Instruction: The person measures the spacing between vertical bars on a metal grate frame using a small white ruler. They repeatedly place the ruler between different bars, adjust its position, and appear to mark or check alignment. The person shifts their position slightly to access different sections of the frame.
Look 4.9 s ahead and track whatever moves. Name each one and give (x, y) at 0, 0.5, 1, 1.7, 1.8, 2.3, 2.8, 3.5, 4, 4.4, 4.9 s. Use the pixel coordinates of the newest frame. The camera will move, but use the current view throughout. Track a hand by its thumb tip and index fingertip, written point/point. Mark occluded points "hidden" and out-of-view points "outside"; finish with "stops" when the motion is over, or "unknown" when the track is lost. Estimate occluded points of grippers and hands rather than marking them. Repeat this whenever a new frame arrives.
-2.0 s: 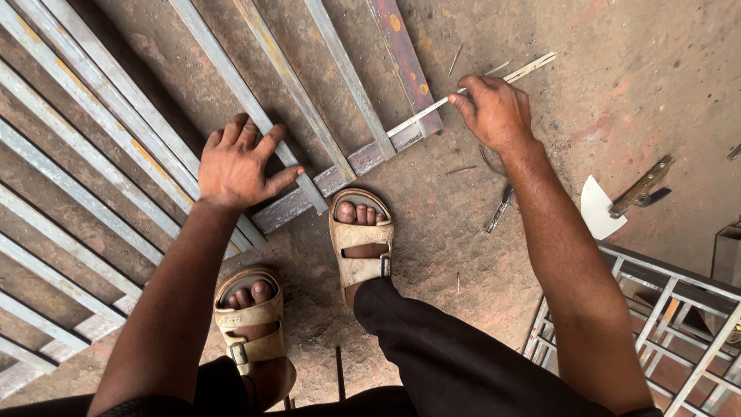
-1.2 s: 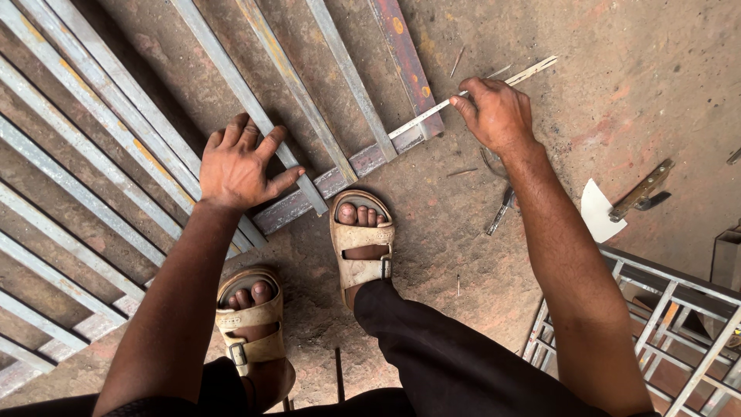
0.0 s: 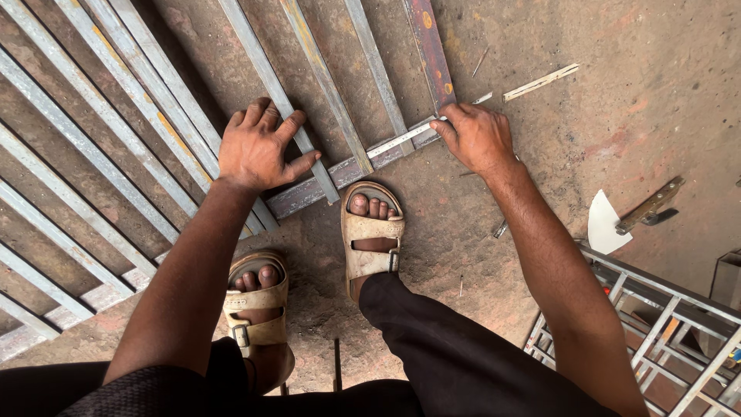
small white ruler: (430, 125) (430, 126) (430, 127) (420, 130) (417, 131) (409, 135) stops
right hand: (433, 126)/(446, 118) (433, 127)/(446, 120) (433, 125)/(446, 120) (423, 129)/(435, 121) (419, 130)/(433, 121) (412, 133)/(425, 122) (410, 134)/(422, 124) stops

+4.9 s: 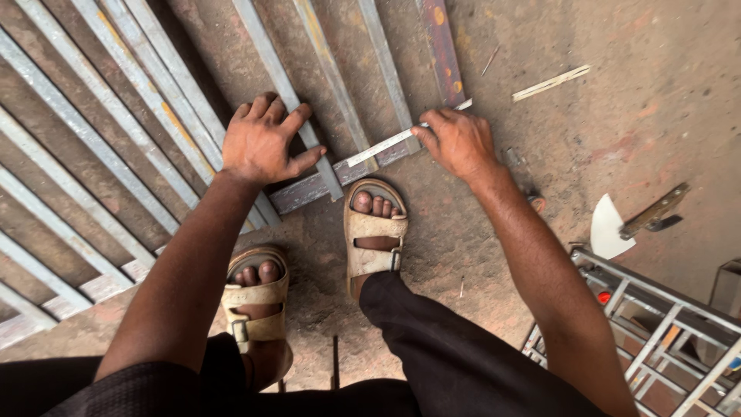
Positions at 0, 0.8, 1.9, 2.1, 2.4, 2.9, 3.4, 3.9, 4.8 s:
small white ruler: (410, 133) (410, 132) (398, 141) (398, 141) (399, 141) (398, 141) (397, 141) (398, 137) (376, 148)
blue-grey metal bar: (289, 96) (281, 99) (250, 122) (251, 123) (251, 123) (247, 127) (246, 129) (223, 141) outside
grey square metal bar: (205, 111) (205, 111) (205, 111) (205, 111) (205, 111) (205, 111) (205, 111) (205, 111) (248, 108)
left hand: (322, 153)/(302, 107) (323, 151)/(304, 105) (322, 140)/(303, 94) (324, 140)/(303, 94) (323, 139)/(302, 94) (321, 141)/(301, 95) (320, 139)/(300, 94) (316, 137)/(296, 94) (276, 90)/(296, 55)
right hand: (413, 130)/(426, 122) (415, 131)/(427, 122) (401, 140)/(416, 132) (403, 139)/(417, 133) (402, 139)/(416, 133) (401, 140)/(415, 133) (401, 139)/(415, 132) (401, 135)/(413, 124) (378, 147)/(391, 137)

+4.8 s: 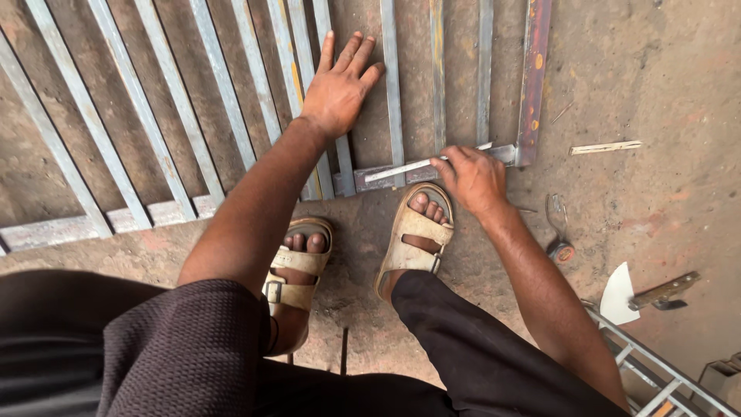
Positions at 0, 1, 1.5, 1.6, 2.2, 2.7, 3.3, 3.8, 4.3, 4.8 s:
small white ruler: (428, 162) (420, 168) (414, 171) (422, 159) (429, 149) (431, 146) (422, 160) (422, 165) (423, 166) (413, 169)
grey square metal bar: (335, 97) (337, 96) (321, 17) outside outside outside (332, 91) (333, 104) (324, 102) (333, 109)
left hand: (349, 91)/(376, 65) (343, 84)/(335, 46) (348, 76)/(304, 10) (344, 80)/(304, 14) (346, 73)/(311, 5) (347, 70)/(315, 5) (345, 78)/(331, 21) (336, 53)/(321, 11) (325, 55)/(312, 11) (335, 62)/(319, 23)
right hand: (431, 161)/(445, 155) (425, 169)/(435, 163) (425, 167)/(438, 164) (427, 163)/(437, 156) (435, 151)/(446, 147) (439, 147)/(449, 143) (429, 164)/(439, 158) (428, 163)/(439, 158) (429, 168)/(439, 162) (418, 169)/(428, 165)

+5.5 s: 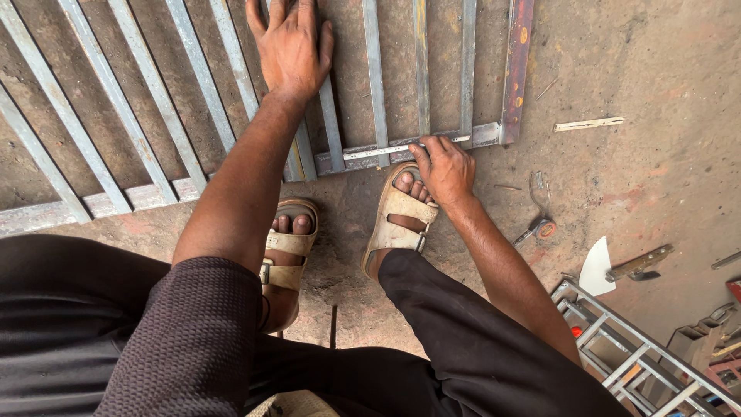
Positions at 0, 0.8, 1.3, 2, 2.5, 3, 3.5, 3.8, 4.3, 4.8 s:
small white ruler: (406, 147) (409, 149) (410, 149) (410, 149) (408, 149) (409, 149) (410, 152) (484, 130) (512, 126) (532, 122)
left hand: (326, 22)/outside (328, 25)/outside (326, 25)/(312, 3) (327, 25)/(312, 6) (330, 27)/(315, 4) (329, 29)/(309, 1) (327, 33)/outside (328, 37)/outside (438, 169)/(429, 130) (423, 152)/(431, 124)
right hand: (412, 148)/(423, 143) (415, 149)/(426, 144) (416, 149)/(427, 144) (416, 150)/(426, 145) (415, 149)/(426, 144) (416, 149)/(426, 145) (415, 152)/(425, 147) (488, 132)/(499, 130) (524, 127)/(535, 127) (542, 125)/(553, 126)

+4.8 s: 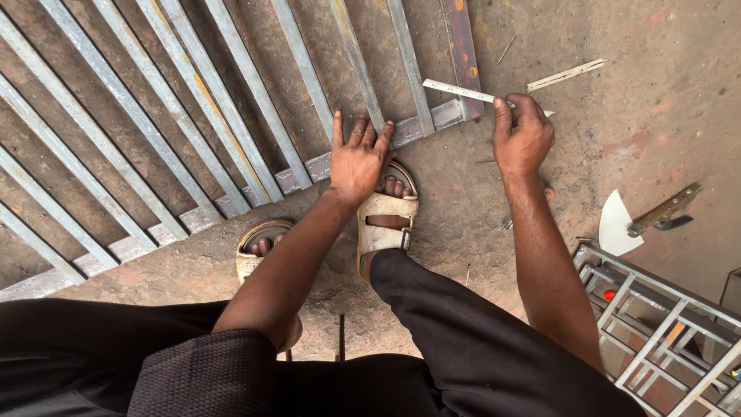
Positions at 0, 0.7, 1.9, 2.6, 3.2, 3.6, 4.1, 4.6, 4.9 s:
small white ruler: (487, 98) (449, 88) (431, 146) (439, 147) (459, 151) (469, 18) outside (403, 17) (416, 4)
light blue metal bar: (222, 100) (222, 100) (222, 100) (222, 100) (222, 100) (222, 100) (199, 35) outside outside
bunch of metal bars: (173, 107) (173, 107) outside outside outside (172, 4) stops
left hand: (385, 151)/(387, 121) (353, 148)/(334, 103) outside outside outside (74, 31)/outside (225, 12)/outside outside/(264, 9) outside
right hand: (498, 100)/(511, 99) (457, 90)/(471, 89) (441, 151)/(452, 144) (447, 149)/(457, 143) (466, 156)/(480, 147) (501, 35)/(507, 37) outside (407, 13)/(422, 4) (422, 9)/(439, 4)

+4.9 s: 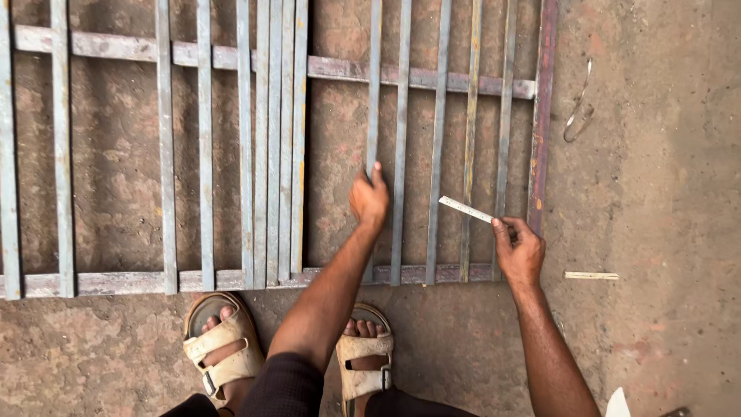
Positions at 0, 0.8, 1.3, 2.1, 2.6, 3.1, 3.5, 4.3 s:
small white ruler: (489, 218) (471, 221) (452, 252) (420, 272) stops
light blue metal bar: (372, 142) (362, 153) (362, 226) stops
left hand: (376, 164)/(367, 178) (368, 176)/(356, 184) (368, 248)/(347, 228) (367, 294)/(361, 245) (369, 296)/(374, 253) stops
right hand: (494, 223)/(502, 222) (478, 221)/(486, 220) (459, 251)/(469, 247) (425, 271)/(435, 269) stops

